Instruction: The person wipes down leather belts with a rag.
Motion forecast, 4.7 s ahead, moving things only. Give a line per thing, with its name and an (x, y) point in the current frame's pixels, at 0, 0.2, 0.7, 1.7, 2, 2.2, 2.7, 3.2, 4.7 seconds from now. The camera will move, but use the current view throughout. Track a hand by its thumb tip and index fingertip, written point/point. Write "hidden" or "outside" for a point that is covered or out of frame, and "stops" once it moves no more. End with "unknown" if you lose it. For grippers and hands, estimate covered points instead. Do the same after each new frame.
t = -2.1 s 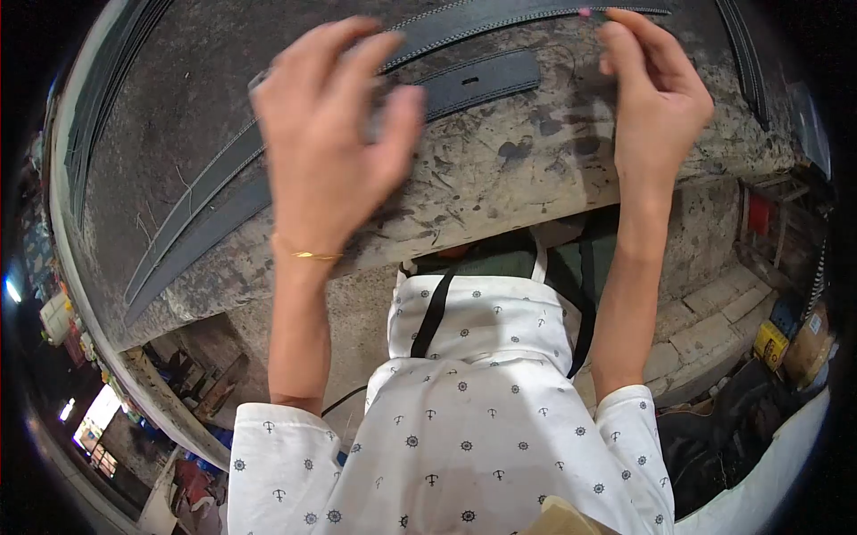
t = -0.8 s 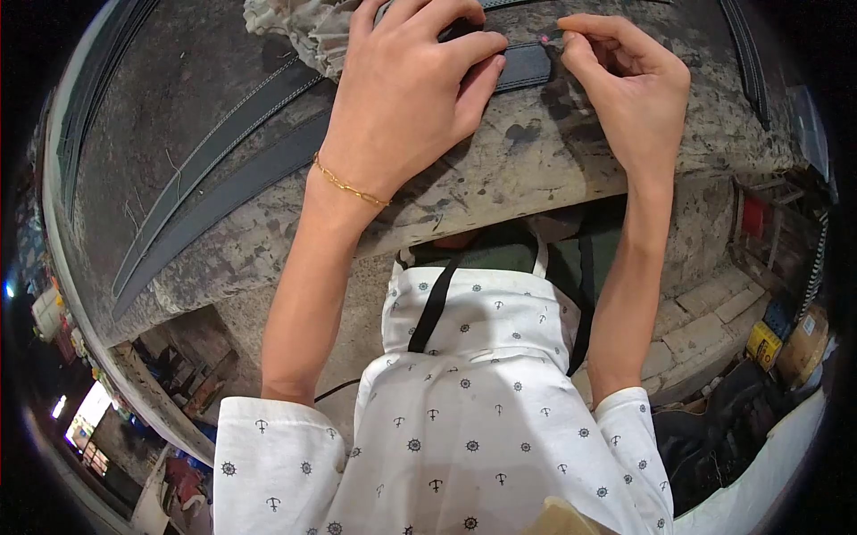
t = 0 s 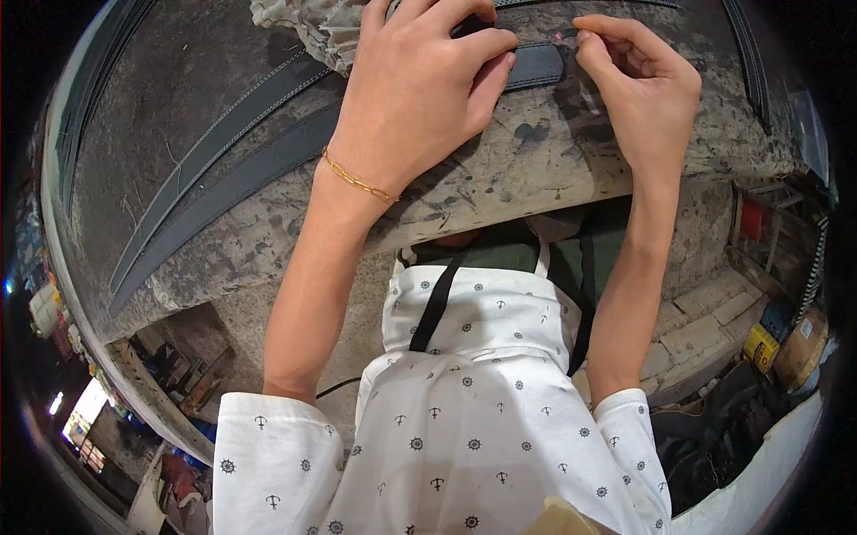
grey rag: (316, 25) (315, 27) (372, 4) (476, 35) (475, 34) (473, 34) (474, 36) (754, 131) (703, 61)
dark leather belt: (297, 144) (297, 144) (297, 144) (297, 144) (297, 144) (297, 144) (297, 144) (297, 144) (225, 202)
small stick with glowing tip: (568, 37) (562, 43) (623, 11) (728, 179) (703, 180) (711, 185) (721, 169) (746, 268) (701, 210)
right hand: (585, 34)/(577, 17) (582, 39)/(574, 23) (639, 27)/(637, 11) (723, 194)/(734, 194) (698, 189)/(711, 189) (707, 188)/(718, 188) (719, 170)/(718, 167) (745, 279)/(745, 261) (708, 220)/(704, 200)

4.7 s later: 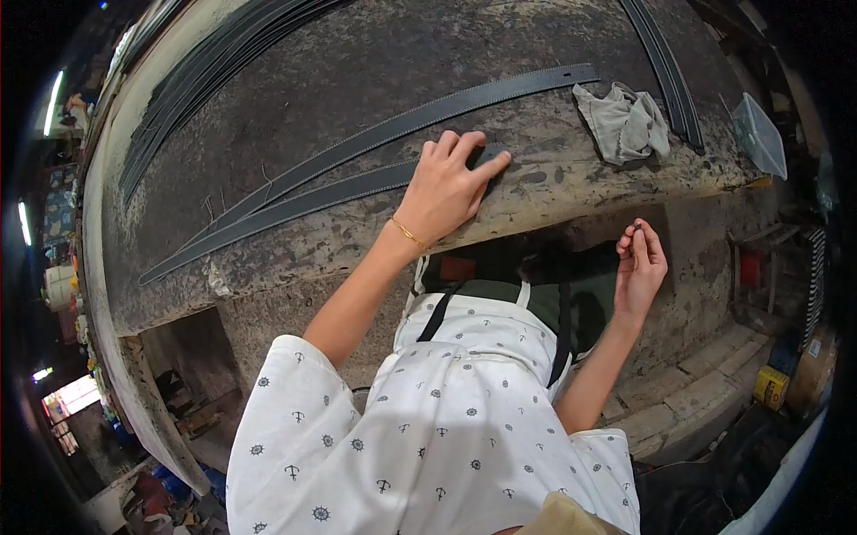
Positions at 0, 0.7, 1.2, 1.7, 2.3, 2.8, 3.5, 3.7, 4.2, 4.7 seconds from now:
dark leather belt: (315, 201) (301, 214) (323, 213) (315, 211) (370, 187) (387, 174) (360, 86) outside outside hidden
small stick with glowing tip: (635, 225) (547, 124) hidden hidden hidden hidden hidden hidden hidden hidden
left hand: (480, 177)/(506, 156) (500, 192)/(478, 160) (350, 244)/(341, 246) (252, 238)/(246, 232) (186, 280)/(188, 280) (292, 279)/(304, 262) outside unknown
right hand: (641, 230)/(637, 217) (549, 129)/(545, 125) (586, 120)/(588, 116) (633, 97)/(632, 93) (665, 107)/(663, 100) (730, 103)/(726, 91) (747, 340)/(743, 333) (742, 205)/(741, 199) (694, 178)/(683, 170) (666, 277)/(661, 272)

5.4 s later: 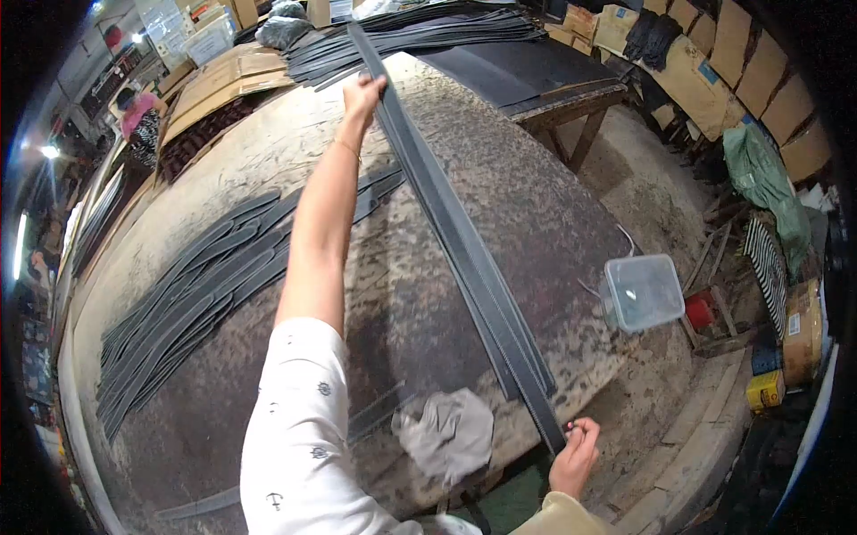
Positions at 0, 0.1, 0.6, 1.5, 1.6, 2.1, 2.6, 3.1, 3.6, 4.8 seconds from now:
dark leather belt: (453, 241) (461, 263) (458, 258) (458, 261) (460, 261) (462, 266) (499, 336) stops
dark leather belt: (356, 425) (356, 425) (356, 425) (356, 425) (356, 425) (356, 425) (356, 425) (249, 500) (265, 506) (279, 502)
small stick with glowing tip: (569, 427) (565, 428) (562, 435) (559, 409) (554, 397) (550, 383) (559, 378) (407, 424) (395, 431) (392, 437)
left hand: (384, 80)/(382, 81) (391, 120)/(384, 120) (403, 131)/(378, 116) (402, 129)/(385, 123) (425, 155)/(411, 135) (465, 212)/(463, 201) (386, 353)/(381, 323) (285, 498)/(276, 485) (354, 483)/(344, 467) (354, 458)/(351, 451)
right hand: (580, 429)/(578, 424) (574, 426)/(577, 425) (570, 436)/(569, 433) (563, 412)/(565, 407) (557, 401)/(558, 394) (553, 386)/(554, 382) (563, 384)/(564, 373) (410, 422)/(404, 411) (401, 437)/(398, 427) (396, 441)/(393, 434)

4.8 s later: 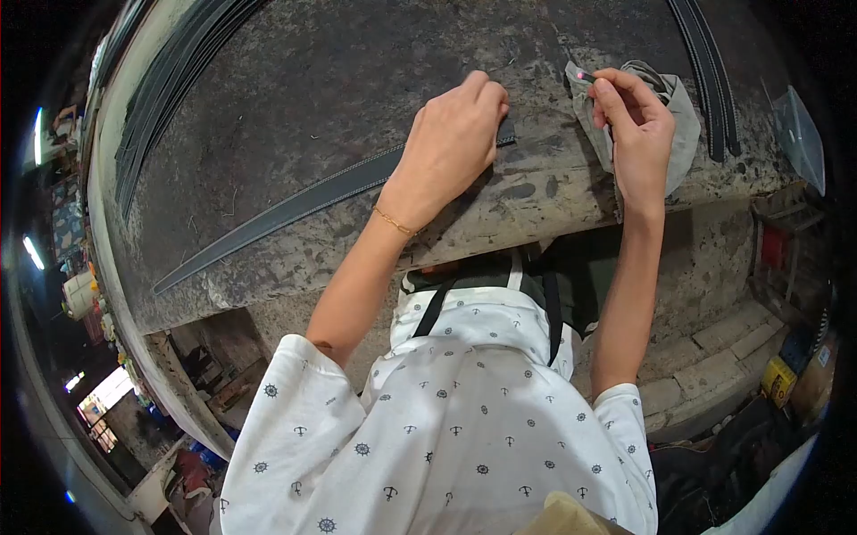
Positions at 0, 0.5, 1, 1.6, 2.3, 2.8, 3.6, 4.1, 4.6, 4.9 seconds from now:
grey rag: (656, 123) (656, 123) (656, 123) (656, 123) (656, 123) (656, 123) (656, 123) (656, 123) (656, 123) (577, 131)
dark leather belt: (328, 191) (330, 188) (340, 186) (347, 180) stops
small stick with glowing tip: (588, 78) (588, 78) (557, 98) (524, 136) (525, 132) (522, 134) (521, 135) (524, 132) (707, 136) (743, 202)
left hand: (497, 109)/(496, 97) (506, 147)/(506, 129) (484, 141)/(480, 128) (476, 152)/(471, 128) (475, 152)/(472, 128) (475, 151)/(472, 127) (475, 151)/(471, 127) (474, 151)/(472, 125) (615, 143)/(625, 111) (542, 154)/(582, 141)
right hand: (597, 82)/(588, 76) (597, 80)/(589, 75) (569, 100)/(566, 89) (537, 136)/(535, 127) (537, 135)/(534, 124) (536, 135)/(533, 124) (535, 135)/(532, 125) (537, 135)/(534, 124) (715, 151)/(709, 124) (745, 216)/(742, 190)

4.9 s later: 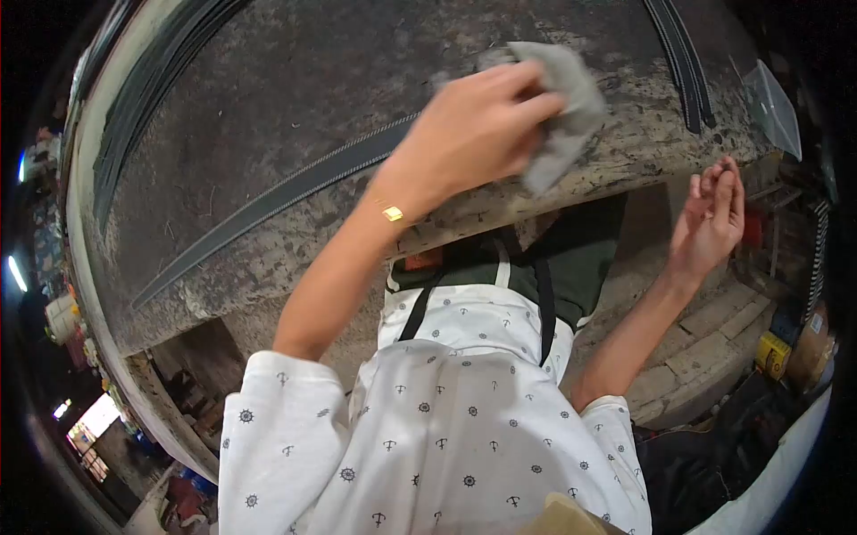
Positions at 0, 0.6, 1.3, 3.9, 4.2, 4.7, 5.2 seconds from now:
grey rag: (560, 104) (493, 122) (437, 96) (449, 107) (451, 107) (452, 106) (464, 106)
small stick with glowing tip: (724, 162) (629, 109) (588, 97) (504, 87) (504, 86) (501, 88) (500, 92)
left hand: (527, 126)/(567, 109) (482, 135)/(483, 121) (468, 130)/(469, 120) (449, 126)/(446, 84) (450, 126)/(446, 84) (448, 129)/(445, 84) (446, 120)/(428, 82)
right hand: (729, 174)/(723, 152) (640, 118)/(632, 100) (596, 102)/(591, 91) (515, 88)/(511, 78) stops

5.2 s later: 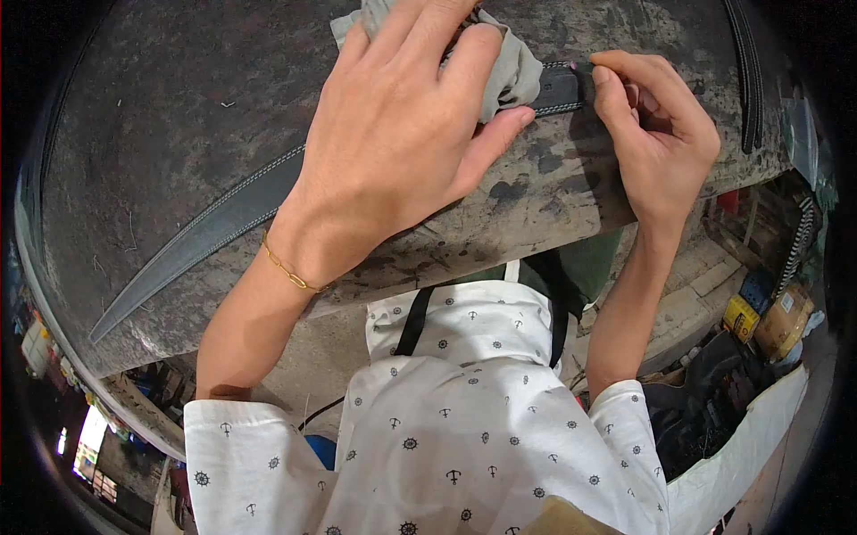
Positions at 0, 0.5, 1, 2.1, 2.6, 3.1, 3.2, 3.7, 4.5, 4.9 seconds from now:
grey rag: (482, 56) (478, 52) (562, 51) (548, 40) (560, 40) (710, 123) (730, 140) (507, 41) (392, 10) (457, 13)
small stick with glowing tip: (583, 67) (579, 63) (691, 59) (730, 215) (738, 224) (748, 270) (746, 263) (677, 66) (632, 42) (586, 65)
left hand: (497, 94)/(481, 30) (502, 96)/(500, 48) (569, 112)/(588, 74) (567, 74)/(557, 45) (575, 76)/(573, 52) (719, 248)/(750, 252) (701, 195)/(746, 192) (505, 96)/(524, 46) (513, 107)/(574, 71) (462, 29)/outside
right hand: (605, 72)/(601, 56) (601, 70)/(597, 51) (700, 79)/(693, 56) (722, 223)/(731, 224) (739, 228)/(736, 228) (744, 275)/(745, 271) (744, 270)/(744, 266) (700, 85)/(685, 57) (643, 49)/(638, 34) (599, 74)/(602, 60)

